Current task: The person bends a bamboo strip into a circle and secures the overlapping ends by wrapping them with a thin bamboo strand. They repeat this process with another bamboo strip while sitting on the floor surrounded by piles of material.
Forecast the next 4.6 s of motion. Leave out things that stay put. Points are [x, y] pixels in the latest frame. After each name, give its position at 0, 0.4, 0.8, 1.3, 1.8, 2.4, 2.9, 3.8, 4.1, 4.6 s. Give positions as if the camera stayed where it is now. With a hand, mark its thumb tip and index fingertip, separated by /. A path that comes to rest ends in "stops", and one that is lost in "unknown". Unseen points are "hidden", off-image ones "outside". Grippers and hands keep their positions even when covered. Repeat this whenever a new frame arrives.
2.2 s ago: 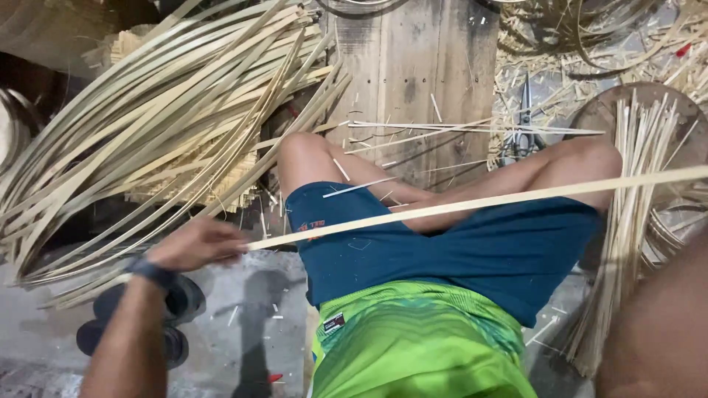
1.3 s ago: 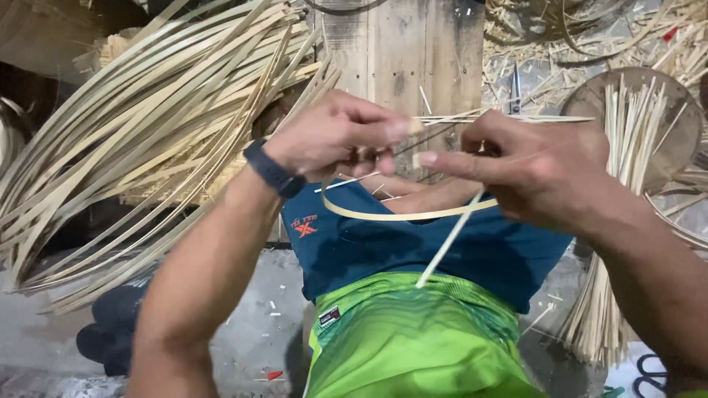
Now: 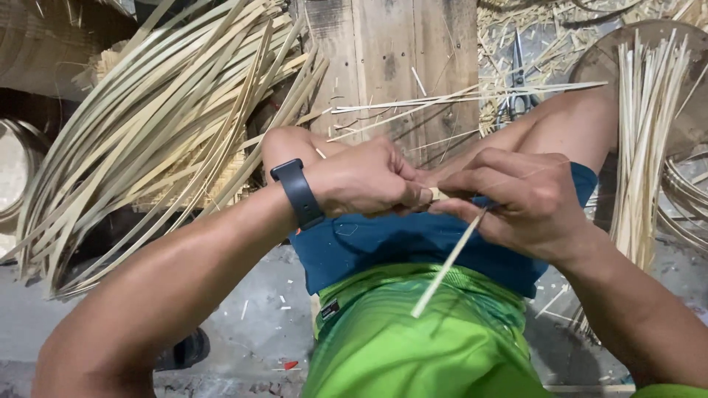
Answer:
flat bamboo strip: [434, 196] [472, 74] [423, 76] [445, 107] [476, 78] [504, 125] [381, 32] [382, 45] [390, 76] [356, 46]
thin bamboo binding strand: [448, 265] [437, 163] [415, 161] [379, 150] [389, 165] [404, 189] [375, 190] [357, 190] [355, 147] [328, 161]
left hand: [427, 199]/[411, 212] [389, 154]/[400, 150] [373, 158]/[384, 158] [390, 172]/[400, 167] [396, 173]/[400, 178] [402, 199]/[413, 189] [368, 160]/[377, 153] [365, 171]/[375, 148] [358, 161]/[352, 137] [329, 189]/[335, 175]
right hand: [437, 210]/[448, 187] [475, 162]/[479, 163] [448, 170]/[455, 166] [379, 128]/[388, 125] [379, 176]/[379, 160] [358, 117]/[360, 141] [383, 204]/[373, 195] [373, 180]/[357, 171] [391, 150]/[379, 151] [347, 170]/[340, 168]

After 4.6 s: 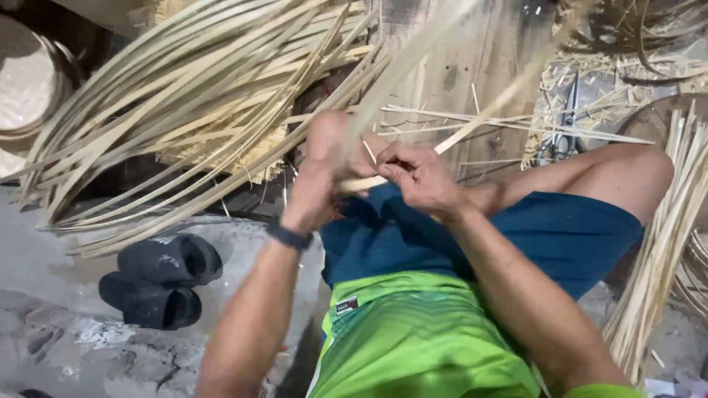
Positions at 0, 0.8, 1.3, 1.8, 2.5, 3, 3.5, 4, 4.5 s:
flat bamboo strip: [426, 44] [279, 133] [335, 216] [373, 220] [568, 137] [570, 146] [575, 157] [490, 261] [480, 276]
thin bamboo binding strand: [370, 153] [447, 161] [433, 161] [435, 163] [486, 140] [488, 168] [490, 169] [445, 112] [438, 136]
left hand: [365, 180]/[374, 168] [410, 149]/[417, 148] [417, 147]/[431, 143] [436, 143]/[437, 153] [474, 155]/[481, 135] [479, 177]/[490, 146] [480, 171]/[488, 146] [448, 109]/[439, 119] [437, 111]/[440, 128]
right hand: [386, 165]/[379, 162] [460, 155]/[441, 148] [442, 151]/[447, 153] [452, 163]/[448, 157] [506, 145]/[483, 167] [495, 185]/[490, 214] [489, 180]/[484, 212] [467, 84]/[479, 104] [463, 131]/[484, 86]

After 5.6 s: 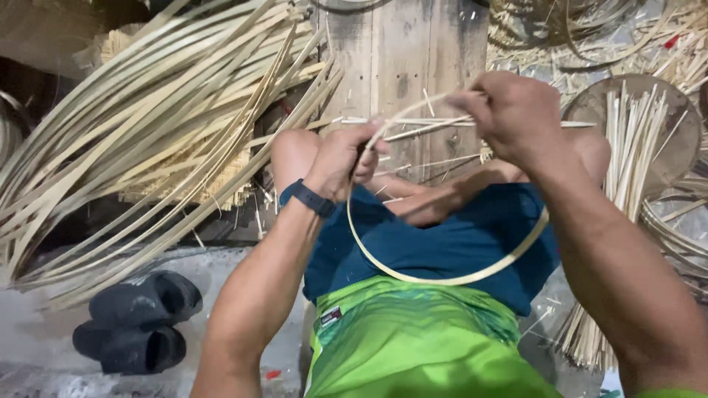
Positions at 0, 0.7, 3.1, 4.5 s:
flat bamboo strip: [442, 281] [417, 237] hidden hidden
flat bamboo strip: hidden hidden [425, 195] [410, 204]
left hand: [381, 118]/[382, 152] [309, 109]/[325, 135] [140, 132]/[147, 121] [423, 160]/[416, 172]
right hand: [448, 108]/[475, 116] [542, 97]/[507, 107] unknown

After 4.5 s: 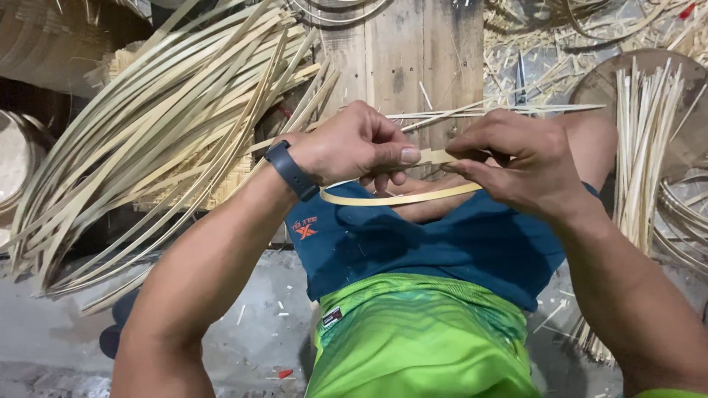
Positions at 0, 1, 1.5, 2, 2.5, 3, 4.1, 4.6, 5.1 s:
flat bamboo strip: [404, 199] [406, 172] [349, 109] [436, 87] [451, 108] [442, 91] [418, 59] [459, 87] [475, 89]
thin bamboo binding strand: hidden hidden [383, 150] [413, 160] [393, 143] [355, 134] [385, 162] [400, 149] [429, 188]
left hand: [415, 155]/[410, 167] [323, 123]/[335, 134] [296, 129]/[315, 133] [385, 156]/[396, 159] [398, 163]/[408, 155] [387, 153]/[399, 161] [368, 157]/[379, 160] [397, 168]/[407, 162] [393, 166]/[403, 166]
right hand: [452, 162]/[451, 143] [508, 104]/[501, 95] [400, 168]/[397, 159] [433, 167]/[438, 165] [422, 142]/[432, 122] [445, 192]/[443, 193] [417, 237]/[403, 221] [418, 145]/[411, 142] [425, 177]/[427, 173]

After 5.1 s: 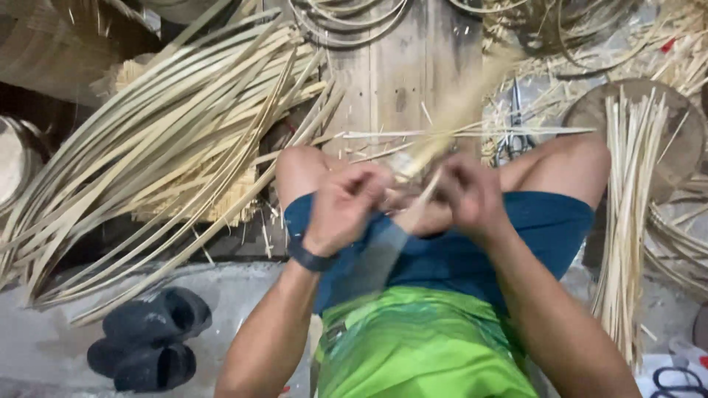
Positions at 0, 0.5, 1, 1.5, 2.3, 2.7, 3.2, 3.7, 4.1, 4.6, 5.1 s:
flat bamboo strip: [459, 105] [398, 70] [386, 71] [341, 216] [357, 239] [349, 244] [452, 119] [459, 167] [414, 54] [375, 63] [453, 305]
thin bamboo binding strand: [420, 199] [393, 172] [349, 157] [404, 162] [357, 161] [333, 161] [414, 182] [360, 213] [367, 188] [326, 127] [327, 90]
left hand: [385, 179]/[394, 179] [386, 183]/[393, 177] [348, 175]/[339, 155] [327, 195]/[334, 198] [379, 181]/[384, 172] [380, 167]/[383, 160] [380, 149]/[382, 124] [355, 128]/[360, 111] [355, 123]/[353, 106] [325, 131]/[321, 115] [380, 109]/[399, 141]
right hand: [416, 189]/[418, 184] [408, 188]/[404, 172] [372, 164]/[360, 162] [352, 199]/[348, 194] [393, 158]/[392, 150] [394, 175]/[400, 174] [445, 160]/[429, 161] [367, 323]/[404, 327] [394, 372]/[431, 358] [504, 171]/[529, 130] [380, 166]/[421, 143]

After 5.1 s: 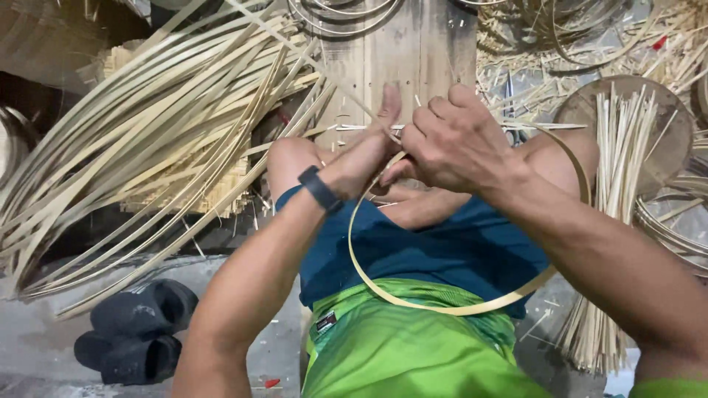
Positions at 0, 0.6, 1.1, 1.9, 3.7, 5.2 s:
flat bamboo strip: [454, 310] [441, 289] [412, 230] [353, 29] hidden hidden
flat bamboo strip: hidden hidden hidden [227, 210] [425, 226] [414, 218]
thin bamboo binding strand: [337, 86] [349, 151] [314, 95] hidden hidden hidden
left hand: [390, 108]/[407, 142] [354, 118]/[359, 150] [294, 117]/[322, 134] [255, 194]/[243, 186] [192, 125]/[206, 116] [432, 187]/[426, 199]
right hand: [387, 166]/[430, 145] [461, 99]/[496, 127] [532, 101]/[501, 111] [487, 99]/[472, 118] unknown

